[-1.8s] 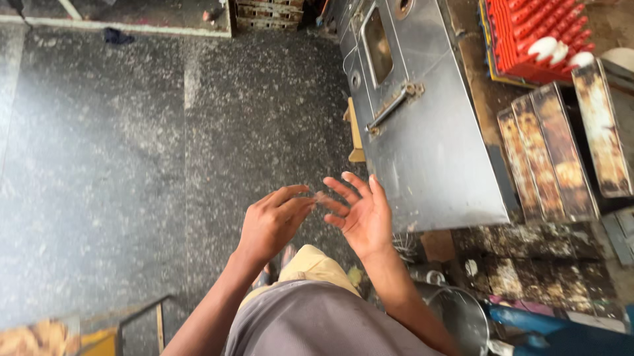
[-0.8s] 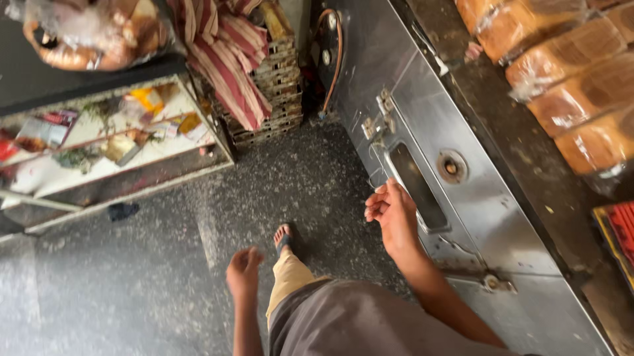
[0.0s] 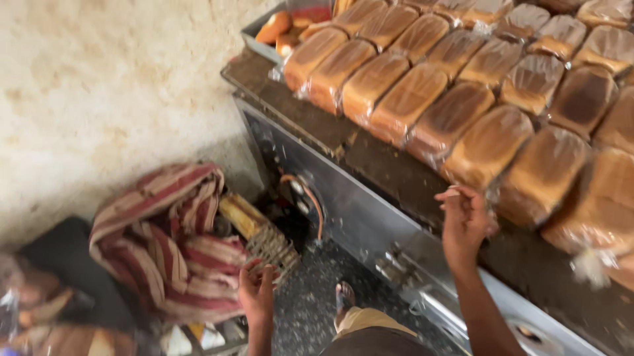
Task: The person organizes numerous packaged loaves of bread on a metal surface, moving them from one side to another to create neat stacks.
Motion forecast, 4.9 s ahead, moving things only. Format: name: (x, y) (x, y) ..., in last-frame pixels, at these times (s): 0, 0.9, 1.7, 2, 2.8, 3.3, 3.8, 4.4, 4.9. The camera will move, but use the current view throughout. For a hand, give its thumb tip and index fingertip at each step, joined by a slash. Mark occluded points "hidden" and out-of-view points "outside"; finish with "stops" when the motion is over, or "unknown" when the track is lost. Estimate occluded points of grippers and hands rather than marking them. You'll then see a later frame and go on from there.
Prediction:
metal tray with buns and jar: (282, 28) (274, 9) (238, 45) (206, 90) (173, 242) (199, 246) (196, 271) (202, 274) (206, 262)
bread roll with torn end: hidden (318, 37) (273, 62) (234, 104) (197, 223) (194, 217) (183, 205) (210, 255) (201, 241)
left hand: (268, 268)/(260, 261) (278, 48)/(274, 58) (221, 71)/(206, 72) (168, 129)/(154, 126) (159, 283)/(139, 291) (168, 290)/(150, 290) (158, 310)/(145, 307) (142, 311)/(140, 313) (143, 278)/(129, 284)
right hand: (453, 191)/(454, 187) (400, 169)/(411, 163) (401, 160)/(400, 156) (385, 151)/(383, 153) (282, 143)/(278, 134) (204, 225)/(191, 211) (193, 193)/(188, 206) (217, 245)/(218, 246) (238, 194)/(238, 197)

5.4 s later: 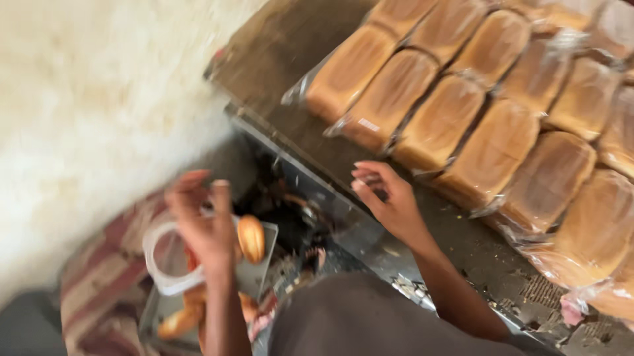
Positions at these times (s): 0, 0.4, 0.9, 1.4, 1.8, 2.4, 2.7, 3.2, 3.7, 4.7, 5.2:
bagged bread loaf: (349, 72) (349, 72) (349, 95) outside outside outside stops
bagged bread loaf: (401, 12) (401, 12) (401, 12) (401, 12) (401, 12) (431, 14) (414, 13) outside outside outside outside
bagged bread loaf: (388, 99) (388, 99) (388, 99) (388, 99) (388, 99) (388, 99) (388, 99) (388, 99) (388, 99) (388, 99) (376, 127)
left hand: (222, 182)/(199, 171) (340, 68)/(317, 50) (354, 94)/(343, 95) (324, 18)/outside outside (457, 21)/outside (414, 40)/outside (367, 8)/outside outside (424, 65)/(420, 26) (426, 147)/(430, 106)
right hand: (355, 188)/(357, 167) (484, 218)/(495, 205) (462, 237)/(495, 218) (461, 238)/(498, 220) (457, 236)/(495, 223) (455, 231)/(495, 220) (459, 227)/(498, 210) (461, 235)/(499, 214) (456, 241)/(488, 227) (461, 234)/(492, 225) (534, 276)/(544, 271)

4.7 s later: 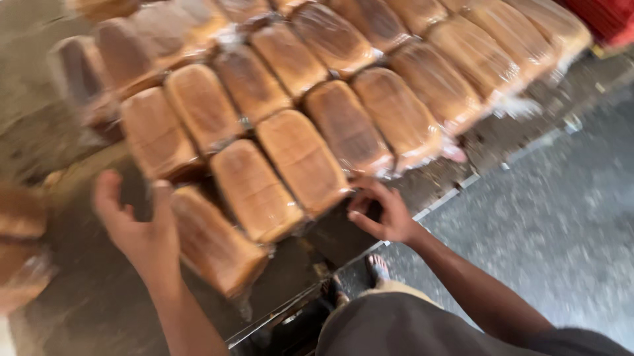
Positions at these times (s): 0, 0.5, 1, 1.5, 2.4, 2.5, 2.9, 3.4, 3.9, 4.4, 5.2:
bagged bread loaf: (216, 240) (221, 250) (212, 216) (208, 213) (201, 219) (191, 223) (190, 225) (184, 270) outside outside outside
bagged bread loaf: (255, 190) (255, 190) (255, 190) (255, 190) (255, 190) (255, 190) (255, 190) (255, 190) (240, 217) (133, 262) outside
bagged bread loaf: (398, 117) (398, 117) (409, 117) (397, 117) (396, 136) (392, 133) (387, 138) (381, 121) stops
left hand: (162, 188)/(110, 176) (258, 217)/(215, 193) (235, 214)/(174, 194) (224, 201)/(163, 191) (240, 203)/(168, 178) (211, 205)/(132, 195) (198, 210)/(166, 201) (187, 247)/(156, 245) outside (14, 309)/outside (35, 301)/outside
right hand: (355, 212)/(355, 182) (412, 185)/(409, 174) (384, 107)/(398, 70) (353, 118)/(369, 66) (368, 147)/(379, 99) (376, 123)/(384, 83) (380, 122)/(377, 102) (296, 151)/(290, 112) (182, 241)/(179, 187) (133, 257)/(15, 201) (7, 159)/outside

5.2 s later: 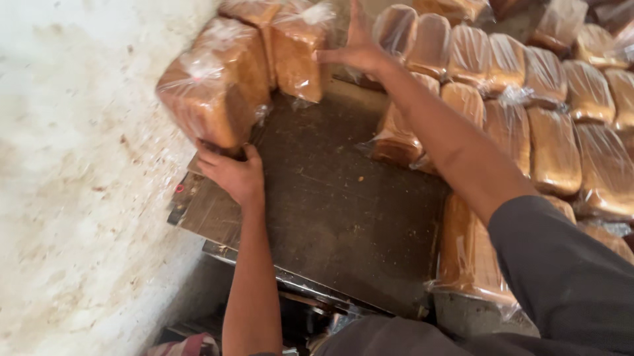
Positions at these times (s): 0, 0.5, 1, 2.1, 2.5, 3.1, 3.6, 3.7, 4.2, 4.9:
bagged bread loaf: (401, 129) (382, 132) (297, 89) (279, 58) stops
bagged dark bread loaf: (393, 35) (393, 35) (393, 35) outside (256, 104) (257, 100) (264, 115) stops
bagged bread loaf: (430, 44) (430, 44) (430, 44) (430, 44) (424, 61) (396, 58) (379, 19) (354, 32) (354, 70) (355, 50)
bagged bread loaf: (463, 111) (463, 111) (463, 111) (463, 111) (463, 111) (463, 111) (463, 111) (463, 111) (463, 111) (434, 152)
left hand: (248, 146)/(197, 139) (248, 143)/(200, 135) (327, 128)/(253, 101) (318, 69)/(274, 60) (295, 131)/(206, 106) (292, 125)/(232, 120) (313, 150)/(278, 135) (308, 157)/(273, 144) (319, 177)/(290, 163) (316, 185)/(290, 174)
right hand: (321, 56)/outside (356, 124)/(370, 78) (354, 69)/(361, 16) (376, 11)/outside (405, 18)/(418, 6) (393, 78)/(424, 33) (419, 31)/outside (376, 83)/(408, 15) (356, 95)/(377, 61) (404, 124)/(415, 83)

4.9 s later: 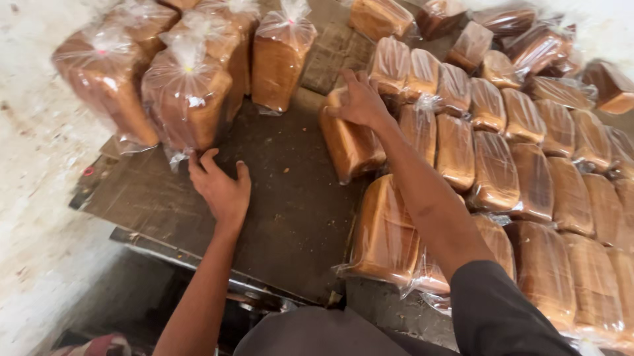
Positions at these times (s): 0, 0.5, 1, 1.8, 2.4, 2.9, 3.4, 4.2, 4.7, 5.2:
bagged bread loaf: (351, 136) (277, 77) (271, 62) (268, 69) (266, 73) (266, 73) (266, 73) (266, 73) (266, 73) hidden
bagged bread loaf: (388, 65) (388, 65) (397, 62) (306, 35) (241, 110) (241, 122) (240, 101) (237, 126) stops
bagged bread loaf: (380, 17) (380, 17) (380, 17) (380, 17) (395, 7) (388, 10) (373, 36) (189, 201) (182, 194) (137, 185)
left hand: (239, 164)/(211, 150) (307, 126)/(255, 94) (290, 102)/(247, 95) (310, 70)/(269, 30) (263, 149)/(226, 117) (271, 152)/(221, 120) (266, 135)/(196, 117) (160, 202)/(97, 204) (238, 218)/(149, 166) (129, 195)/(62, 167)
right hand: (331, 112)/(343, 75) (297, 104)/(310, 28) (375, 67)/(398, 48) (355, 86)/(353, 27) (393, 36)/(408, 14) (391, 17)/(406, 2) (394, 13)/(391, 24) (294, 237)/(270, 191) (355, 239)/(331, 202) (403, 252)/(396, 208)

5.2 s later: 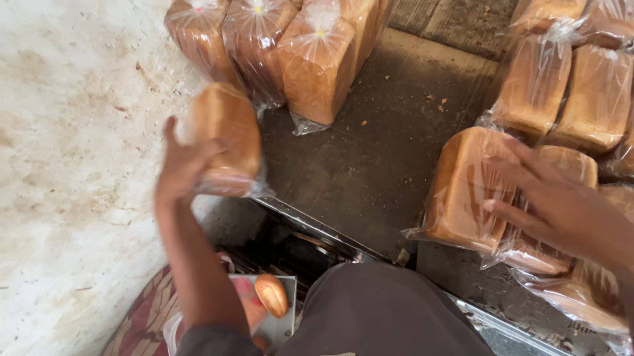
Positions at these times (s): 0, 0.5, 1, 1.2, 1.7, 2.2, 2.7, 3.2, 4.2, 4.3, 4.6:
bagged bread loaf: (226, 138) (178, 88) (163, 97) (147, 102) stops
bagged bread loaf: (469, 190) (468, 187) (462, 190) (466, 182) (318, 155) (304, 162) (328, 155) (272, 122) (206, 107) (216, 100) (232, 93)
bagged dark bread loaf: (550, 213) (550, 213) (550, 213) (550, 213) (550, 213) (550, 213) (550, 213) (550, 213) (532, 205) (509, 200) (447, 196)
left hand: (219, 147)/(171, 124) (224, 117)/(157, 99) (218, 121)/(145, 122) (207, 122)/(132, 128) (328, 195)/(264, 160) (239, 178)/(284, 151) (311, 222)/(293, 236) (285, 163)/(206, 141) (254, 130)/(175, 150) (251, 124)/(172, 138) (266, 124)/(176, 115)
right hand: (492, 212)/(487, 162) (422, 233)/(446, 173) (423, 239)/(482, 198) (447, 225)/(500, 183) (327, 169)/(335, 104) (343, 253)/(368, 151) (319, 200)/(320, 125) (290, 194)/(315, 139) (501, 179)/(572, 159) (488, 181)/(550, 149) (436, 188)/(489, 123)

